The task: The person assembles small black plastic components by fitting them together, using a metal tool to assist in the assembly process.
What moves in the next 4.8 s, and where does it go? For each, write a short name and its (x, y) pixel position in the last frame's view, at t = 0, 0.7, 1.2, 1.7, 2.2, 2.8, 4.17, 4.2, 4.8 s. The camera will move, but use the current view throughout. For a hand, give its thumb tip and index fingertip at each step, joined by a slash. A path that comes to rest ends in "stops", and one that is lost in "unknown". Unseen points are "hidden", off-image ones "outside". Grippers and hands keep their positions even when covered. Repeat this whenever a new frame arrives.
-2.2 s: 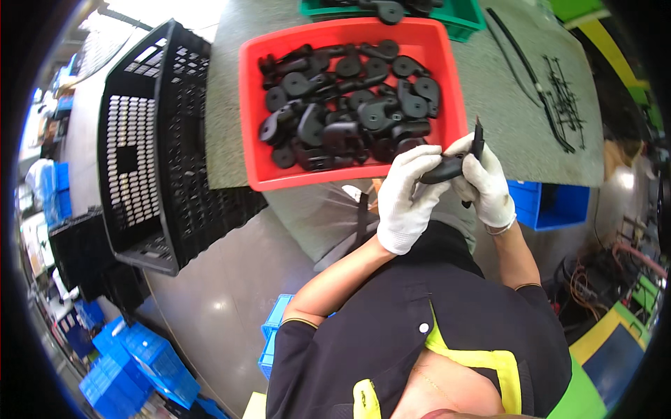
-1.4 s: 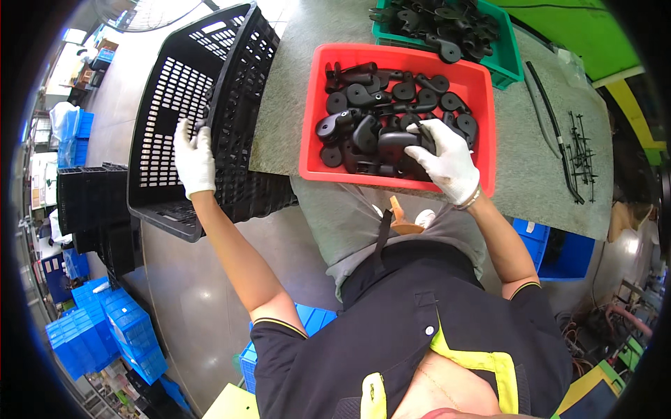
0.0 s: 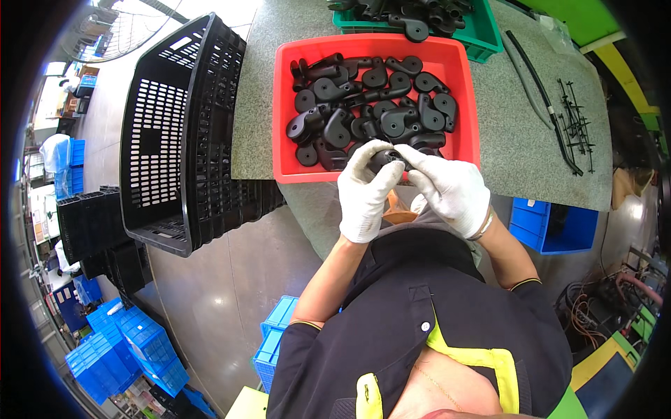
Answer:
black-handled pointed metal tool: (407, 162) (422, 120) (430, 98) (417, 112) (416, 122) (409, 139) (402, 96) (394, 94) (349, 96)
black plastic hinge piece: (385, 161) (183, 165) hidden hidden hidden hidden hidden hidden hidden
black plastic hinge piece: (396, 122) (394, 121) (397, 127) (386, 123) (395, 132) (385, 139) (237, 150) (217, 153) hidden
black plastic hinge piece: (302, 125) (302, 125) (302, 125) (302, 125) (302, 125) (302, 125) (302, 125) (302, 125) (323, 117)
left hand: (398, 165)/(390, 146) (160, 167)/(162, 159) (288, 134)/(283, 120) (380, 143)/(365, 115) (386, 141)/(381, 123) (389, 142)/(380, 121) (222, 145)/(228, 140) (196, 152)/(201, 146) (310, 137)/(293, 119)
right hand: (408, 178)/(403, 148) (413, 119)/(408, 102) (422, 105)/(419, 101) (399, 127)/(401, 104) (403, 141)/(404, 117) (412, 154)/(403, 124) (395, 108)/(394, 93) (389, 103)/(387, 88) (349, 114)/(343, 94)

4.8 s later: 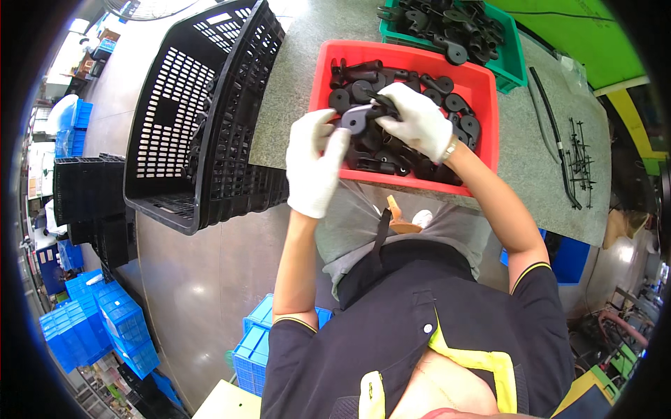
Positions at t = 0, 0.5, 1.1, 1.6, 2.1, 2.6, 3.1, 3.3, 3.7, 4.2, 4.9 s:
black-handled pointed metal tool: (385, 104) (442, 142) (435, 148) (436, 152) (384, 90) (383, 90) (437, 119) (436, 132) (427, 146) (436, 128) (423, 87)
black plastic hinge piece: (359, 118) (426, 140) (417, 144) (415, 146) (194, 129) hidden hidden hidden hidden hidden hidden
black plastic hinge piece: (364, 91) (364, 91) (364, 91) (364, 91) (364, 91) (363, 92) (418, 130) (416, 133) (415, 140) (376, 134) hidden
left hand: (345, 134)/(330, 115) (424, 153)/(420, 134) (425, 153)/(417, 130) (425, 151)/(417, 136) (178, 134)/(178, 125) (312, 124)/(299, 107) (419, 149)/(404, 120) (410, 142)/(400, 120) (415, 146)/(405, 126) (358, 129)/(352, 120) (279, 118)/(267, 104)
right hand: (382, 120)/(379, 101) (430, 158)/(426, 133) (437, 160)/(432, 133) (435, 162)/(431, 135) (384, 99)/(384, 85) (372, 102)/(381, 90) (429, 123)/(425, 132) (436, 138)/(431, 131) (428, 157)/(425, 133) (436, 131)/(436, 122) (407, 91)/(406, 82)

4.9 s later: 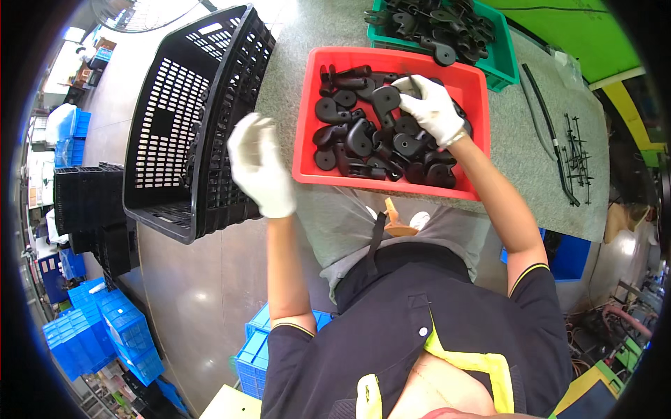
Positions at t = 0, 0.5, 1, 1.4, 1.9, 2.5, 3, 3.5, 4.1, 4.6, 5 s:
black-handled pointed metal tool: (411, 89) (419, 140) (414, 153) (413, 155) (413, 159) (428, 107) (435, 115) (444, 127) (423, 145) (414, 151) (414, 151)
black plastic hinge piece: (386, 103) (395, 155) (392, 149) (393, 153) (391, 154) (270, 137) hidden hidden hidden hidden hidden
black plastic hinge piece: (417, 103) (417, 103) (417, 103) (417, 103) (417, 103) (417, 103) (410, 100) (410, 134) (399, 139) (393, 147) (391, 148)
left hand: (267, 129)/(255, 115) (408, 164)/(396, 133) (409, 162)/(391, 129) (406, 159)/(395, 137) (405, 158)/(395, 140) (252, 125)/(258, 123) (195, 120)/(182, 117) (404, 160)/(390, 134) (389, 146)/(386, 127) (403, 153)/(391, 133) (402, 150)/(392, 134)
right hand: (395, 94)/(394, 85) (404, 144)/(401, 144) (419, 161)/(412, 137) (415, 167)/(410, 138) (412, 168)/(410, 142) (426, 113)/(425, 99) (414, 109)/(413, 103) (432, 128)/(430, 131) (423, 154)/(418, 135) (415, 162)/(410, 133) (411, 161)/(408, 134)

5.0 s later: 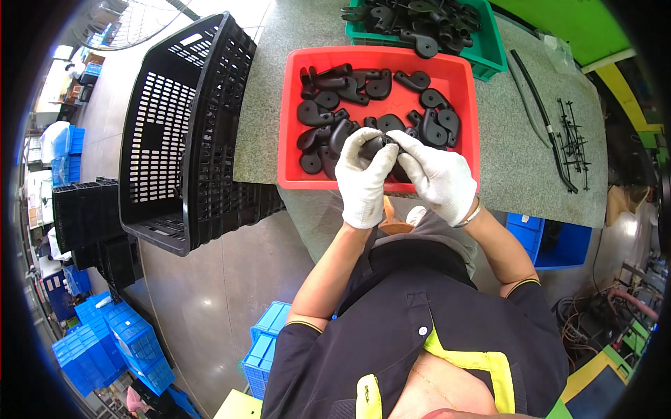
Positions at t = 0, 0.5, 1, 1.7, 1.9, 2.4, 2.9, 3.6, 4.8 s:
black-handled pointed metal tool: (401, 150) (369, 76) (337, 81) (413, 124) (409, 130) (399, 149) (399, 149) (356, 92) (396, 145)
black plastic hinge piece: (376, 148) (172, 151) hidden hidden hidden hidden hidden hidden hidden
black plastic hinge piece: (330, 83) (330, 83) (327, 84) (376, 137) (381, 134) (377, 144) (374, 147) hidden hidden
black plastic hinge piece: (351, 91) (351, 91) (351, 91) (351, 91) (351, 91) (351, 91) (351, 91) (354, 96) (378, 142)
left hand: (389, 149)/(377, 133) (162, 153)/(161, 150) (257, 120)/(246, 108) (392, 147)/(373, 121) (389, 146)/(375, 123) (390, 148)/(379, 130) (389, 146)/(378, 133) (181, 141)/(167, 139) (374, 145)/(371, 126)
right hand: (398, 160)/(394, 133) (369, 86)/(370, 72) (345, 90)/(340, 76) (393, 137)/(388, 122) (410, 139)/(408, 116) (400, 159)/(394, 133) (399, 158)/(395, 135) (361, 107)/(363, 89) (400, 154)/(394, 133)

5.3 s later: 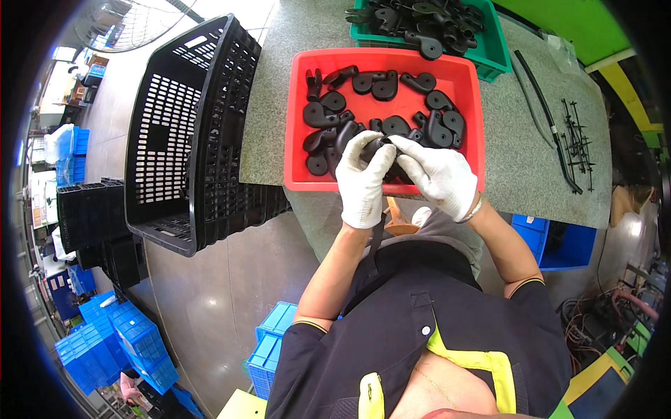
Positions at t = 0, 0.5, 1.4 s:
black-handled pointed metal tool: (398, 152) (393, 85) (429, 122)
black plastic hinge piece: (376, 150) (232, 151) hidden
black plastic hinge piece: (385, 88) (382, 89) (397, 131)
left hand: (387, 149)/(379, 135) (210, 146)/(218, 146) (392, 145)/(372, 119)
right hand: (400, 161)/(394, 140) (400, 90)/(394, 80) (404, 136)/(411, 124)

